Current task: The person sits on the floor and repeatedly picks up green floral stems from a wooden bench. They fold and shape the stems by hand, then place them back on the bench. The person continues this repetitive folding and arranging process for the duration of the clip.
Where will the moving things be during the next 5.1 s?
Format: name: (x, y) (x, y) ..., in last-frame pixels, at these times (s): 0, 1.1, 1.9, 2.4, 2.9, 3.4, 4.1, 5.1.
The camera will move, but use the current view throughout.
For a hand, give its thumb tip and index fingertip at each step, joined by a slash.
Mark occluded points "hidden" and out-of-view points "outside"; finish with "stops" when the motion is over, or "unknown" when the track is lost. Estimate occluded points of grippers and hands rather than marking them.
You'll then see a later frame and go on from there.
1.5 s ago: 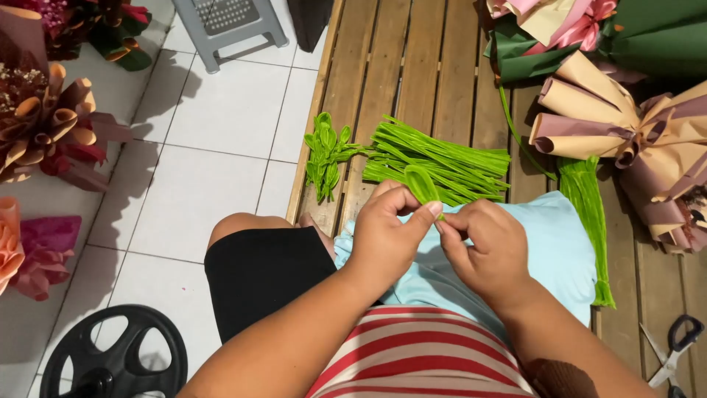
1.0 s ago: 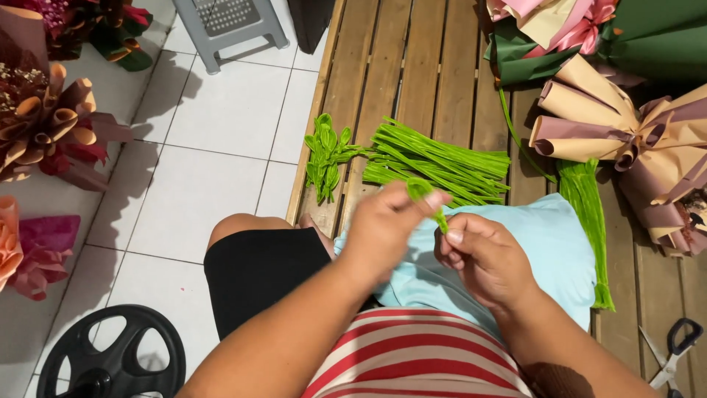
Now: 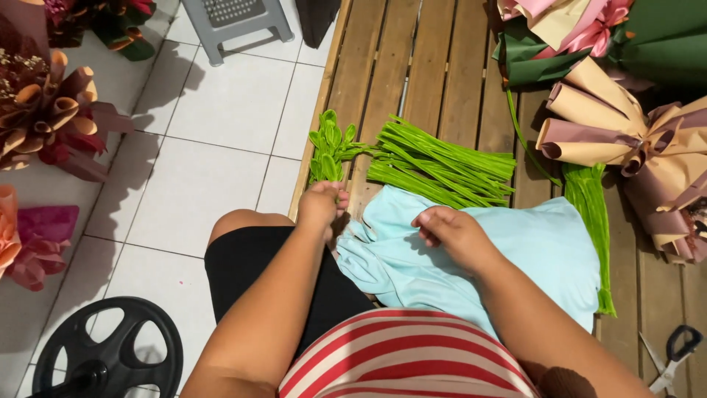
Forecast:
green pipe-cleaner leaf: (330, 181) (328, 146) hidden hidden hidden hidden hidden hidden
green pipe-cleaner stem: hidden hidden hidden (436, 164) (412, 157) (396, 172) (342, 160) (369, 129)
left hand: (334, 188)/(341, 186) (331, 152)/(316, 147) (318, 184)/(320, 182) (377, 201)/(389, 179) (371, 190)/(375, 191) (419, 219)/(415, 216) (393, 187)/(392, 190) (401, 193)/(399, 188)
right hand: (422, 216)/(418, 225) (409, 240)/(408, 238) (447, 184)/(440, 184) (440, 169)/(435, 159) (447, 173)/(444, 168) (418, 199)/(415, 200) (409, 214)/(411, 198) (415, 206)/(413, 205)

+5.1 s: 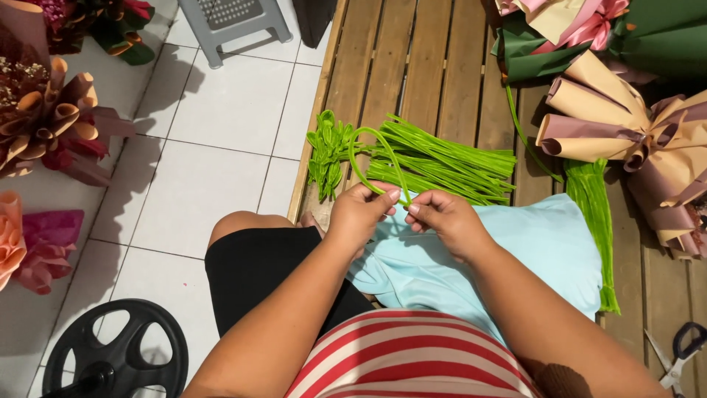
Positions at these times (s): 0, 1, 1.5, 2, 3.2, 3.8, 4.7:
green pipe-cleaner stem: (365, 130) (367, 131) (369, 126) (386, 167) (372, 204) (429, 196) (442, 189)
left hand: (397, 195)/(395, 189) (401, 199)/(401, 193) (404, 195)/(402, 192) (407, 193)/(414, 199) (346, 164)/(339, 132) (399, 190)/(399, 189) (394, 176)/(419, 190)
right hand: (411, 208)/(410, 207) (409, 211)/(409, 213) (409, 213)/(408, 216) (419, 215)/(416, 223) (413, 226)/(416, 232) (424, 200)/(420, 188) (442, 187)/(436, 181)

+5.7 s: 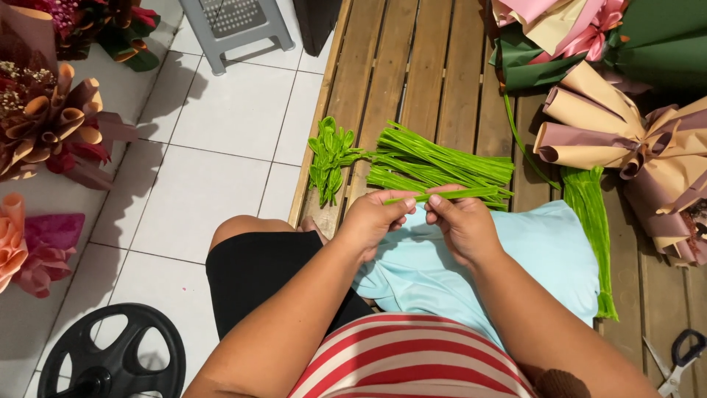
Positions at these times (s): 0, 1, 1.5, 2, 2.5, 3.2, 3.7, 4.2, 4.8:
green pipe-cleaner stem: (437, 196) (406, 199) (403, 205) (406, 221) (417, 219) (421, 213) (424, 220) (414, 200) (417, 196)
left hand: (413, 203)/(415, 195) (404, 198)/(405, 193) (407, 209)/(406, 206) (396, 220)/(399, 219) (409, 218)/(408, 213) (410, 211)/(409, 209) (415, 223)/(415, 217) (410, 222)/(409, 218) (414, 222)/(414, 216)
right hand: (430, 196)/(428, 190) (412, 209)/(410, 205) (419, 202)/(418, 208) (410, 222)/(411, 218) (415, 216)/(418, 214) (422, 217)/(420, 205) (426, 217)/(432, 226) (420, 214)/(419, 207) (427, 211)/(419, 210)

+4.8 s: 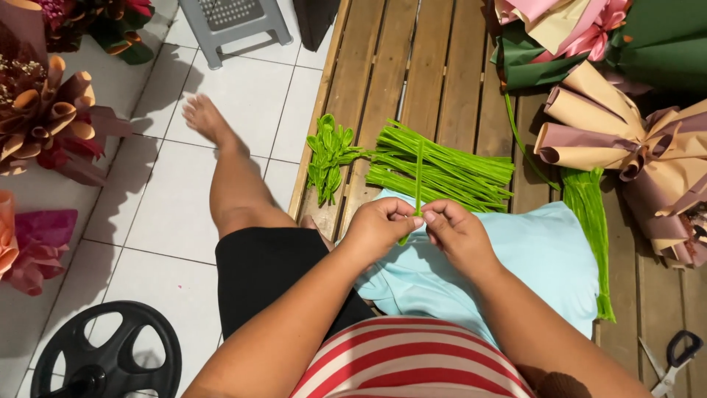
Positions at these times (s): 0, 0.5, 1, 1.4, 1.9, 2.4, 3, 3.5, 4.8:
left hand: (416, 223)/(416, 216) (423, 202)/(416, 200) (418, 193)/(415, 194) (418, 189)/(419, 191) (409, 193)/(425, 180) (403, 197)/(402, 194) (416, 203)/(413, 199) (414, 201)/(411, 202) (427, 211)/(421, 212)
right hand: (429, 212)/(420, 211) (426, 214)/(423, 213) (417, 213)/(416, 217) (417, 215)/(409, 223) (423, 213)/(416, 225) (420, 216)/(411, 223) (421, 215)/(412, 224) (414, 215)/(402, 217) (425, 218)/(416, 229)

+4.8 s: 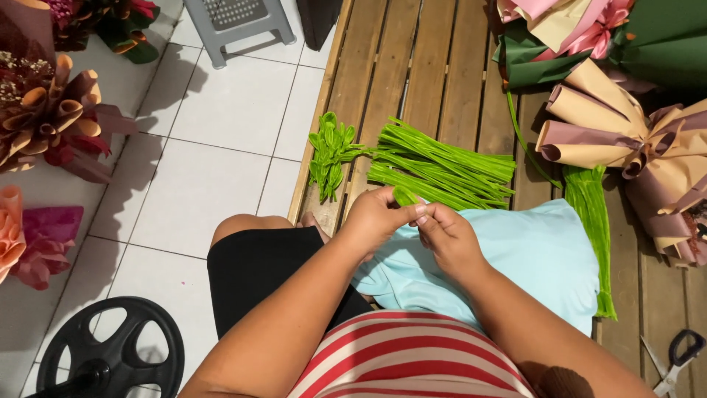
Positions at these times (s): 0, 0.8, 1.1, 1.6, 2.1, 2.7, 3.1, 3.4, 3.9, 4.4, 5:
left hand: (425, 207)/(419, 208) (413, 201)/(410, 206) (416, 201)/(412, 209) (418, 201)/(413, 209) (416, 200)/(410, 207) (414, 208)/(407, 219) (410, 209)/(403, 220) (416, 208)/(407, 218) (420, 205)/(418, 213) (404, 197)/(403, 210) (420, 215)/(419, 225)
right hand: (423, 215)/(414, 225) (418, 212)/(423, 201) (425, 210)/(424, 206) (424, 209)/(427, 201) (423, 213)/(422, 215) (428, 210)/(428, 210) (423, 214)/(430, 207) (423, 213)/(422, 213) (428, 214)/(436, 225) (430, 216)/(438, 203) (432, 216)/(436, 219)

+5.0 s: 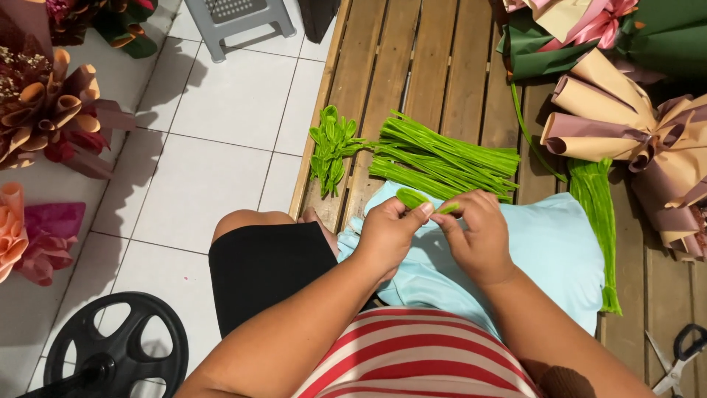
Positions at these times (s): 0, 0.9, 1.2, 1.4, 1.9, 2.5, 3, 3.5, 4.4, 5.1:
green pipe-cleaner stem: (418, 201) (412, 194) (418, 195) (419, 195) (429, 196) (440, 204) (441, 205) (437, 208) (431, 202) (427, 206)
left hand: (423, 211)/(422, 220) (417, 199)/(413, 206) (411, 190)/(410, 198) (411, 188)/(410, 196) (426, 192)/(421, 200) (441, 206)/(441, 204) (436, 207)/(437, 216) (429, 205)/(426, 214) (431, 183)/(436, 188) (425, 178)/(437, 170)
right hand: (436, 212)/(440, 214) (427, 220)/(426, 207) (434, 218)/(431, 215) (434, 221)/(433, 214) (447, 213)/(446, 212) (446, 210)/(452, 212) (437, 221)/(459, 198) (451, 215)/(459, 186) (440, 219)/(432, 228) (432, 220)/(425, 228)

